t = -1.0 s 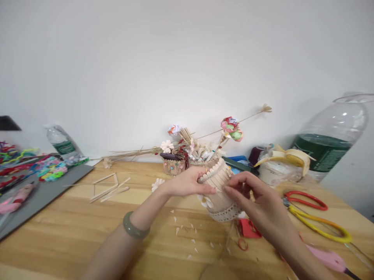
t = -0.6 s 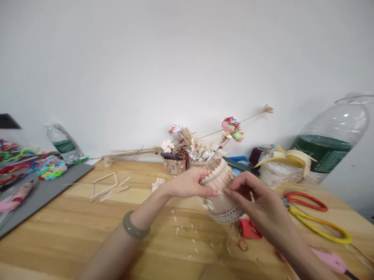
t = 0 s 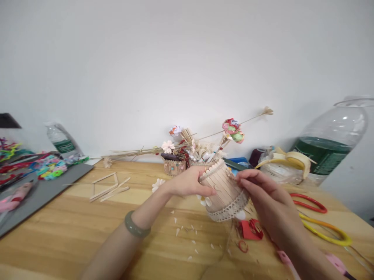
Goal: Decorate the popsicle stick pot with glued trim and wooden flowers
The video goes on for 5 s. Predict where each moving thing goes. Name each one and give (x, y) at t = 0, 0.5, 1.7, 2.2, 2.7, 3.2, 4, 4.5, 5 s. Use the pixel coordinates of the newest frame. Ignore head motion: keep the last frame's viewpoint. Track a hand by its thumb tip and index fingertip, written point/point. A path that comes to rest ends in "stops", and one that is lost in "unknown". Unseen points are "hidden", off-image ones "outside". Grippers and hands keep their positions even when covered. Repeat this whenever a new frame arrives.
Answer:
popsicle stick pot with lace trim and flowers: (223, 191) (222, 189) (203, 185) (205, 184) (204, 182) (205, 177) (201, 168) stops
left hand: (218, 196)/(220, 184) (222, 190)/(220, 181) (202, 191)/(206, 181) (205, 184)/(205, 179) (204, 180)/(204, 177) (202, 174)/(203, 169) (197, 165)/(198, 159) (196, 164)/(197, 158) (198, 167)/(198, 162)
right hand: (240, 179)/(238, 179) (246, 183)/(245, 183) (217, 198)/(226, 212) unknown

